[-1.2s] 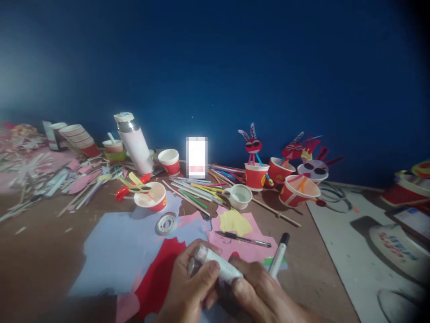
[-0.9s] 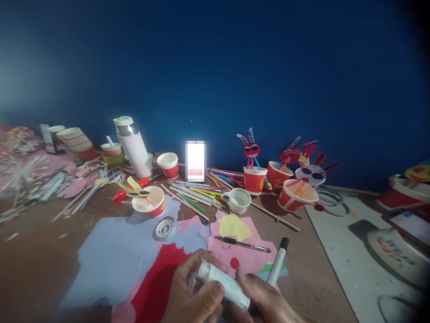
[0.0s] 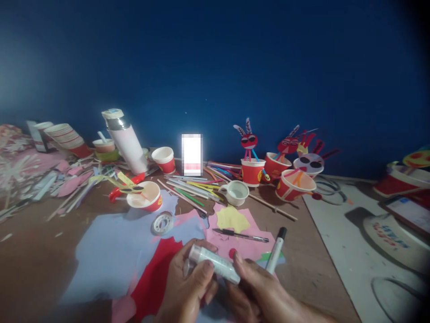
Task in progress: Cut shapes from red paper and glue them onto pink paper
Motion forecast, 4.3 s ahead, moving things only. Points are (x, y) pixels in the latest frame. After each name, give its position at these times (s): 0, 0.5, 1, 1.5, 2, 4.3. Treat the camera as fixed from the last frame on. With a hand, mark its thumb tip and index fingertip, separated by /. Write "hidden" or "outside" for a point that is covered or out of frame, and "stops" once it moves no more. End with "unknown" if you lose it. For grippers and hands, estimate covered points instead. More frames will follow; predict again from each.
white glue stick: (215, 264) (212, 257) (218, 253) (251, 239) (241, 245) (235, 250)
left hand: (213, 256)/(212, 252) (211, 254)/(211, 249) (216, 252)/(216, 244) (219, 301)/(242, 295) (223, 295)/(234, 298) (207, 284)/(222, 277)
right hand: (236, 248)/(239, 300) (232, 252)/(232, 290) (233, 257)/(221, 250) (251, 238)/(251, 238) (238, 248)/(239, 243) (230, 253)/(233, 244)

